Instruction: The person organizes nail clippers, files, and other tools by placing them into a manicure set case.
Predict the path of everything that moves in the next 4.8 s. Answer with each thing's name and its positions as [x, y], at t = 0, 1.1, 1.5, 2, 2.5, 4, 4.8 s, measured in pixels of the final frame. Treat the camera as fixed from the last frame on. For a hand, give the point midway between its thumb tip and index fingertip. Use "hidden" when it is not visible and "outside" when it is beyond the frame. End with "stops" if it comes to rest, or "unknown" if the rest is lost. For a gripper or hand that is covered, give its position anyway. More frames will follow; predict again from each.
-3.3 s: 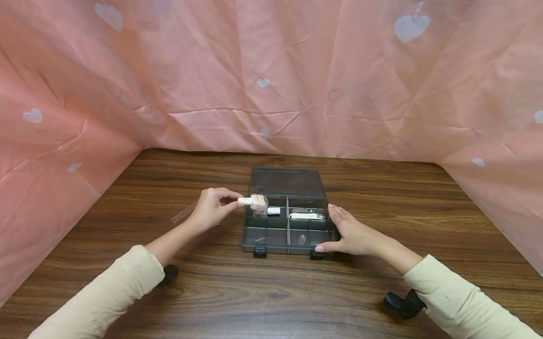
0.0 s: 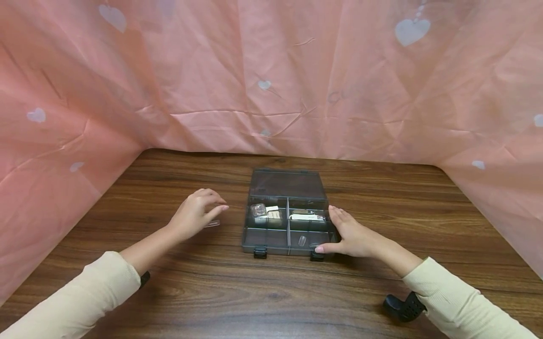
clear glass nail file: [209, 224] [209, 224] [200, 226] [202, 225] [202, 226] [212, 222] [245, 224]
left hand: [232, 207] [192, 227] [189, 231] [189, 230] [190, 228] [198, 222] [232, 224]

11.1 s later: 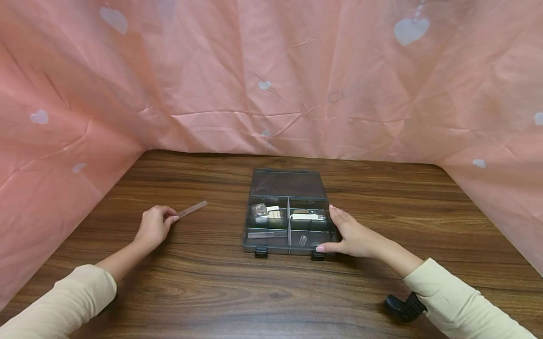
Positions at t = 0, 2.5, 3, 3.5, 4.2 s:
clear glass nail file: [191, 209] [256, 222] [269, 230] [269, 236] [270, 238]
left hand: [181, 217] [243, 222] [258, 227] [259, 235] [259, 241]

